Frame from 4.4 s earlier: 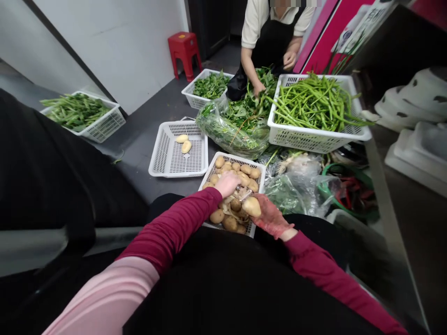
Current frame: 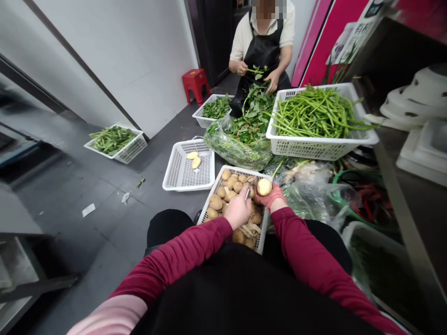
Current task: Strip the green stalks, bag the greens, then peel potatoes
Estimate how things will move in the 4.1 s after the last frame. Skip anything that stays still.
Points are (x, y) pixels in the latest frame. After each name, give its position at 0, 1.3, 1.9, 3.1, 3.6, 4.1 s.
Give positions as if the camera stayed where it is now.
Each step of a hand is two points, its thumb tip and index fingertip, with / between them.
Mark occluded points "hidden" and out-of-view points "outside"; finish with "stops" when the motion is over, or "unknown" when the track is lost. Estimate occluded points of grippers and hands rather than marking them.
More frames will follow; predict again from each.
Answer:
metal vegetable peeler: (249, 193) (252, 192) (258, 207) (252, 181) (257, 187) (252, 180)
left hand: (249, 200)/(249, 187) (250, 202)/(253, 192) (253, 213)/(257, 201) (250, 191)/(253, 183) (255, 202)/(256, 189) (250, 191)/(251, 183)
right hand: (274, 178)/(264, 178) (263, 177)/(259, 180) (272, 172)/(264, 175) (263, 177)/(260, 178) (271, 177)/(264, 179) (262, 179)/(258, 181)

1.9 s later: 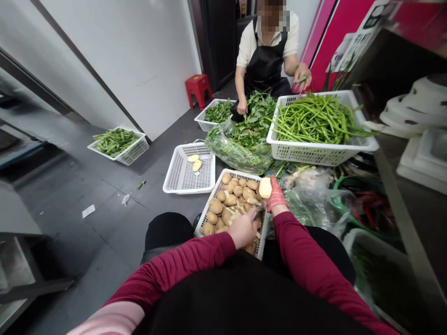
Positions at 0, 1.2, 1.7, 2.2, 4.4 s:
metal vegetable peeler: (258, 210) (252, 184) (257, 191) (253, 184) (258, 201)
left hand: (253, 217)/(257, 205) (250, 195)/(254, 186) (255, 206)/(256, 193) (251, 195)/(252, 186) (255, 215)/(255, 201)
right hand: (272, 176)/(264, 178) (263, 180)/(260, 182) (271, 180)/(265, 182) (262, 182)/(258, 185) (270, 183)/(263, 185)

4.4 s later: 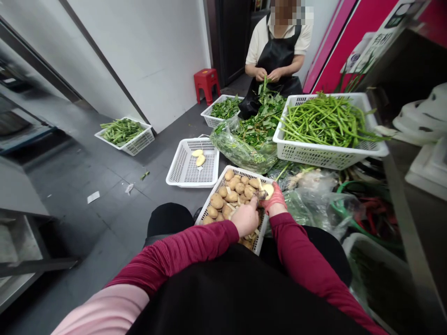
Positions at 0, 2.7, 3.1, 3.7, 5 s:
metal vegetable peeler: (259, 198) (245, 204) (240, 199) (242, 198) (239, 191)
oval potato: (267, 191) (210, 154) stops
left hand: (255, 211)/(257, 198) (242, 196)/(242, 198) (235, 193)/(234, 195) (237, 193)/(239, 194) (233, 199)/(234, 193)
right hand: (272, 182)/(266, 183) (253, 226)/(253, 214) (257, 231)/(252, 212) (251, 223)/(254, 206) (258, 213)/(249, 207)

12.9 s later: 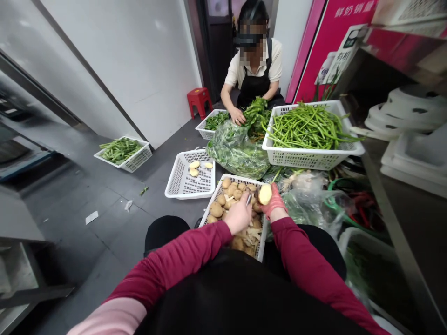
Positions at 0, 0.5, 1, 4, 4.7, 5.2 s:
metal vegetable peeler: (249, 198) (250, 197) (251, 207) (227, 211) (243, 217) (249, 223)
oval potato: (265, 195) (265, 193) (266, 194) (189, 171) stops
brown potato: hidden hidden hidden (251, 205) (253, 217) (254, 228)
left hand: (251, 206)/(250, 195) (251, 207)/(252, 196) (252, 213)/(254, 202) (223, 220)/(223, 217) (234, 211)/(239, 209) (247, 201)/(246, 204)
right hand: (273, 184)/(265, 188) (269, 183)/(262, 184) (268, 180)/(261, 183) (251, 196)/(252, 196) unknown

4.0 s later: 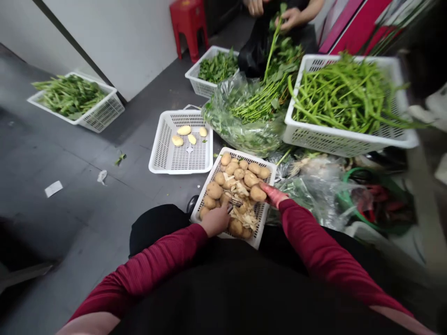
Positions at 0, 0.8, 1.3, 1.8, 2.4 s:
metal vegetable peeler: (233, 203) (260, 220) (264, 224) (258, 199) (262, 201)
brown potato: (258, 194) (266, 213) (274, 234) (271, 230) (281, 222)
left hand: (229, 215)/(227, 209) (249, 213)/(255, 209) (265, 197)/(260, 199) (265, 188)/(258, 189) (260, 183)/(254, 184)

